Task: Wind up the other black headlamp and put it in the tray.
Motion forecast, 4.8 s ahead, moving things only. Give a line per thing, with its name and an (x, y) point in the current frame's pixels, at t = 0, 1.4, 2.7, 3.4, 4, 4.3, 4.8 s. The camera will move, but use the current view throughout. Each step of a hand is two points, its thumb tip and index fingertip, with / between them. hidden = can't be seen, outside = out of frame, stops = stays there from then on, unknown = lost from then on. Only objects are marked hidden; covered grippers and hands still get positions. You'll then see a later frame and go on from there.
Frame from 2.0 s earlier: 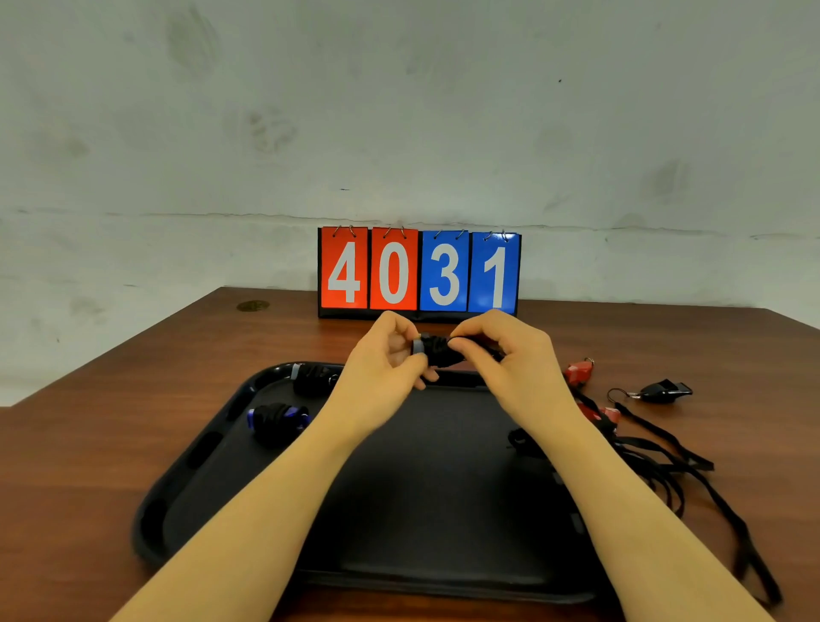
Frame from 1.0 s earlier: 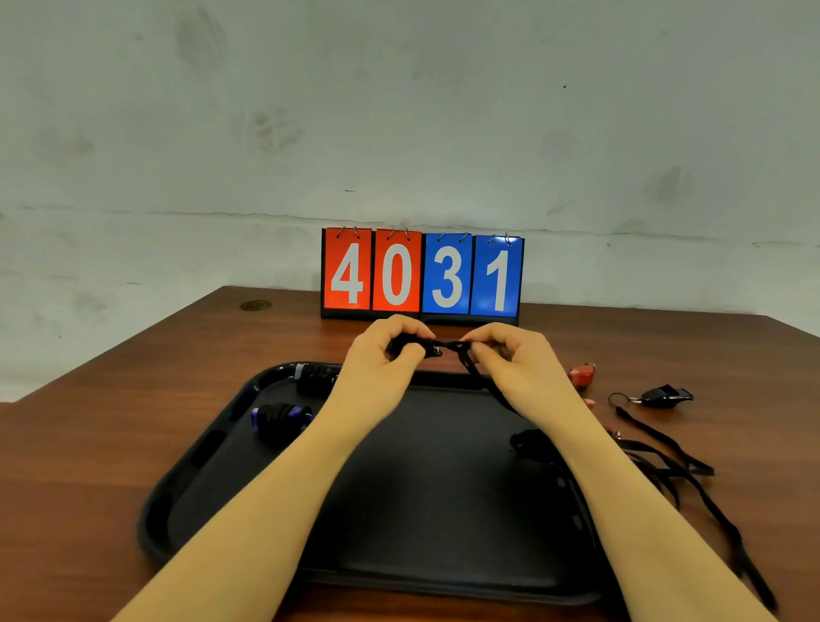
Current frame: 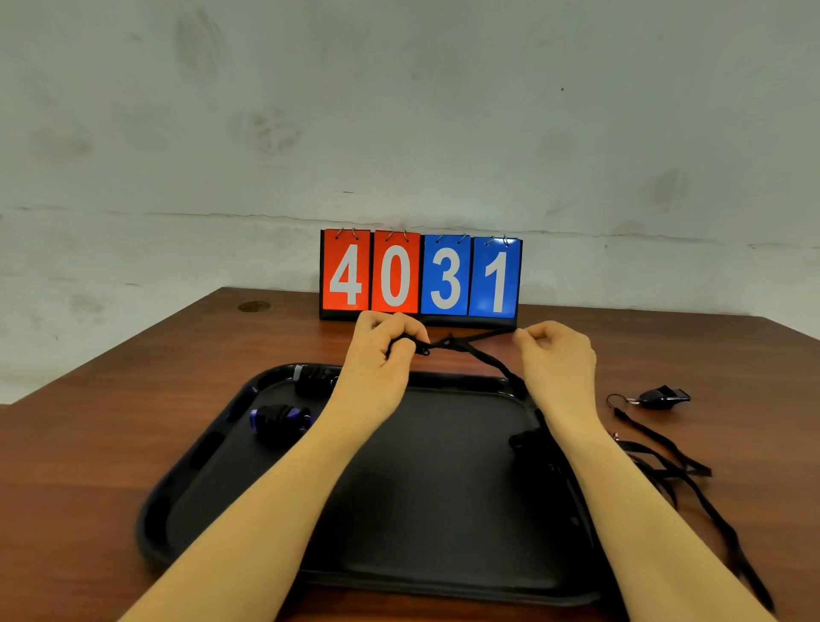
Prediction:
black whistle-like headlamp with black strap: (409, 345) (396, 332) (403, 329) (419, 342) (441, 352) (452, 353) (448, 343)
left hand: (406, 333)/(432, 334) (392, 321)/(407, 310) (397, 322)/(412, 313) (418, 337)/(431, 307) (452, 360)/(447, 323) (457, 365)/(447, 338) (449, 357)/(440, 325)
right hand: (520, 324)/(513, 334) (473, 325)/(464, 331) (527, 323)/(531, 351) (437, 349)/(430, 324) (464, 332)/(453, 329) (471, 332)/(465, 326) (469, 339)/(464, 335)

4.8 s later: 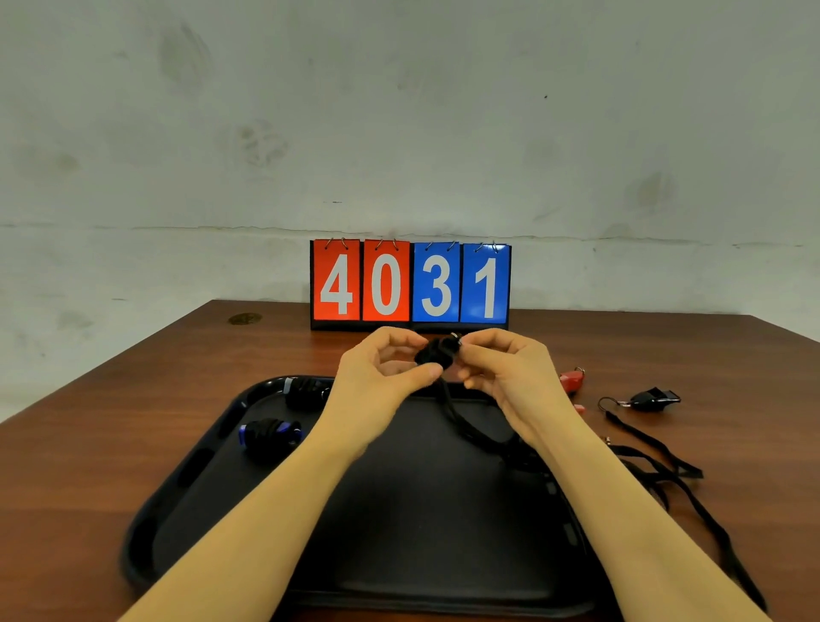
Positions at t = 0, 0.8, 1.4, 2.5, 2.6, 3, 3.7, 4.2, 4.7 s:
black whistle-like headlamp with black strap: (438, 353) (427, 360) (429, 356) (414, 361) (413, 360) (426, 362) stops
left hand: (439, 366)/(429, 335) (439, 375)/(440, 340) (440, 368)/(441, 331) (433, 355)/(437, 345) (434, 354)/(436, 343) (444, 369)/(440, 347) (443, 365)/(434, 342) stops
right hand: (459, 347)/(454, 344) (443, 355)/(446, 353) (446, 350)/(445, 340) (437, 360)/(432, 357) (436, 359)/(431, 354) (440, 360)/(443, 355) (444, 354)/(447, 350) (439, 356)/(438, 351) (442, 357)/(448, 350)

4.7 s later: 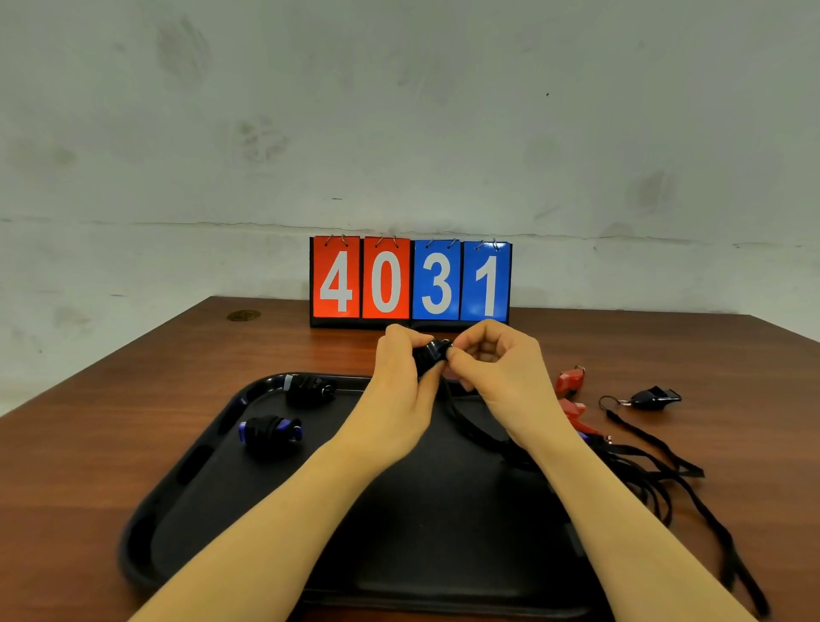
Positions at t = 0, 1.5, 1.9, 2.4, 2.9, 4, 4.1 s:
black whistle-like headlamp with black strap: (429, 354) (426, 354) (430, 346) (396, 337) (259, 466) (185, 558) (185, 558)
left hand: (441, 363)/(433, 338) (443, 363)/(430, 340) (452, 356)/(441, 337) (427, 342)/(421, 325) (322, 456)/(323, 420) (247, 491)/(257, 440) (275, 469)/(290, 438)
right hand: (444, 355)/(449, 348) (448, 351)/(444, 349) (458, 337)/(452, 342) (438, 331)/(432, 332) (350, 428)/(327, 430) (300, 464)/(277, 463) (334, 451)/(309, 462)

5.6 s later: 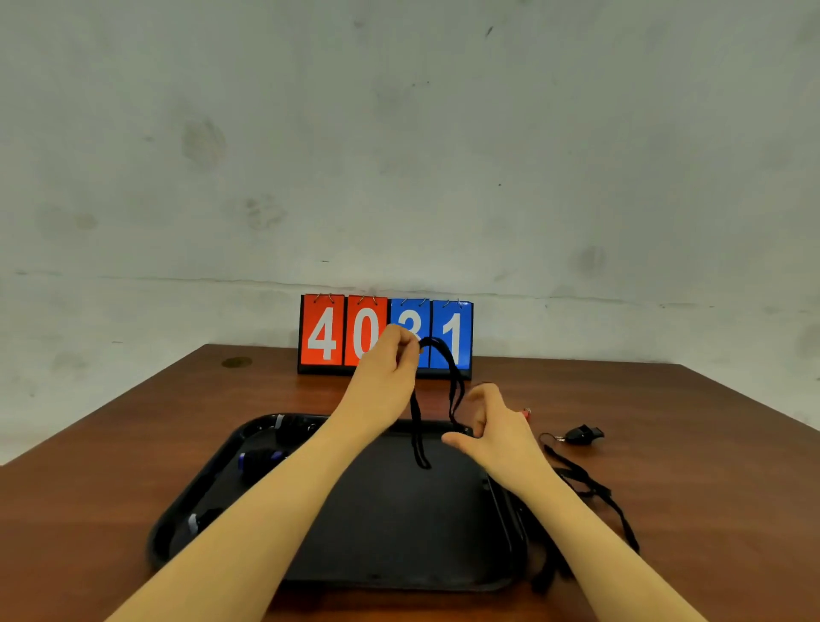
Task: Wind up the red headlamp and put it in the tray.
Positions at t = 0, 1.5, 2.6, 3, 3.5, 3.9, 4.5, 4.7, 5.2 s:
red whistle-like headlamp with black strap: hidden (436, 421) (399, 351) (387, 357) (378, 369) (385, 370) (412, 379) (408, 388) (422, 418)
left hand: (415, 338)/(421, 350) (440, 377)/(446, 393) (409, 352)/(409, 327) (381, 359)/(384, 325) (371, 373)/(370, 345) (370, 370)/(371, 360) (402, 394)/(405, 386) (397, 396)/(397, 389) (407, 415)/(408, 401)
right hand: (440, 431)/(460, 392) (509, 350)/(488, 335) (439, 359)/(428, 365) (438, 353)/(424, 358) (439, 381)/(441, 371) (454, 378)/(446, 366) (406, 411)/(403, 408) (400, 419)/(390, 412) (409, 396)/(401, 386)

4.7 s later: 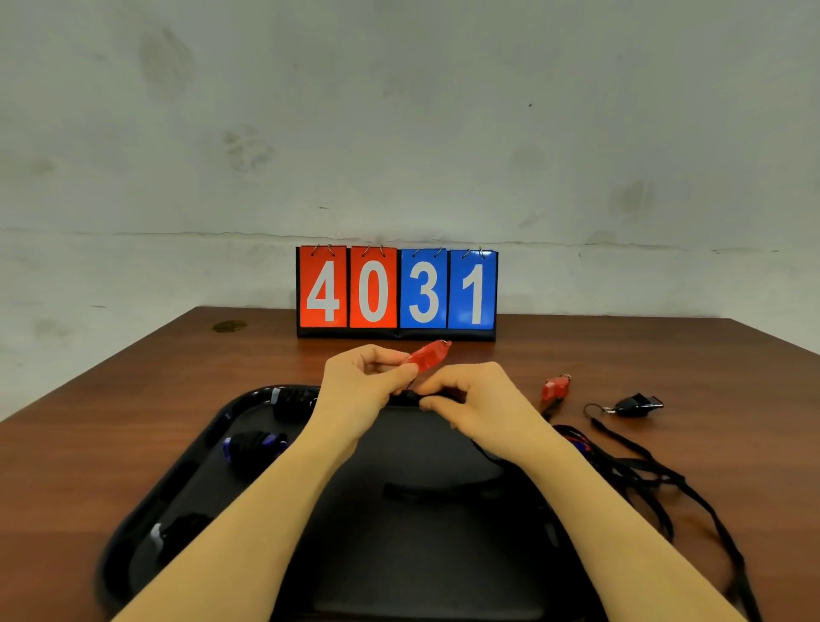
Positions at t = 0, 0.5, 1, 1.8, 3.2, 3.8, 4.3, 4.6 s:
red whistle-like headlamp with black strap: (427, 357) (445, 393) (459, 390) (417, 347) (465, 400) (424, 341) (414, 360) (429, 371)
left hand: (415, 367)/(414, 359) (428, 391)/(429, 374) (432, 390)/(438, 376) (395, 348)/(396, 342) (440, 392)/(444, 388) (405, 349)/(407, 346) (395, 355)/(396, 349) (408, 366)/(410, 357)
right hand: (419, 396)/(406, 387) (430, 368)/(419, 355) (452, 356)/(449, 348) (414, 379)/(408, 388) (464, 353)/(458, 348) (430, 369)/(423, 372) (434, 358)/(424, 363) (445, 349)/(435, 345)

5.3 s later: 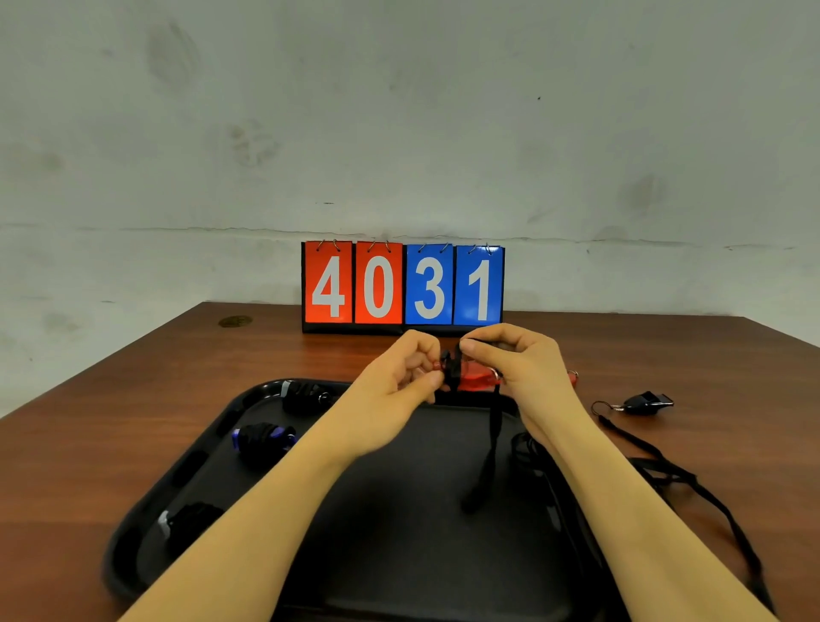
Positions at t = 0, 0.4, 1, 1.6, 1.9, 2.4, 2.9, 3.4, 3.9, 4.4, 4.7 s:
red whistle-like headlamp with black strap: (466, 373) (437, 337) (414, 352) (444, 367) (457, 373) (431, 337) (411, 360) (434, 377) (450, 371) (430, 337) (433, 338)
left hand: (441, 372)/(448, 363) (414, 341)/(419, 334) (394, 347)/(395, 339) (423, 365)/(430, 355) (431, 368)/(437, 361) (410, 341)/(415, 338) (390, 352)/(391, 348) (414, 366)/(420, 358) (426, 367)/(433, 360) (410, 345)/(418, 337) (413, 349)/(415, 342)
right hand: (461, 342)/(461, 335) (430, 359)/(430, 387) (423, 375)/(417, 389) (452, 350)/(443, 343) (460, 352)/(453, 344) (437, 361)/(423, 370) (421, 386)/(412, 394) (447, 356)/(436, 351) (460, 349)/(450, 345) (449, 351)/(439, 339) (445, 344)/(440, 336)

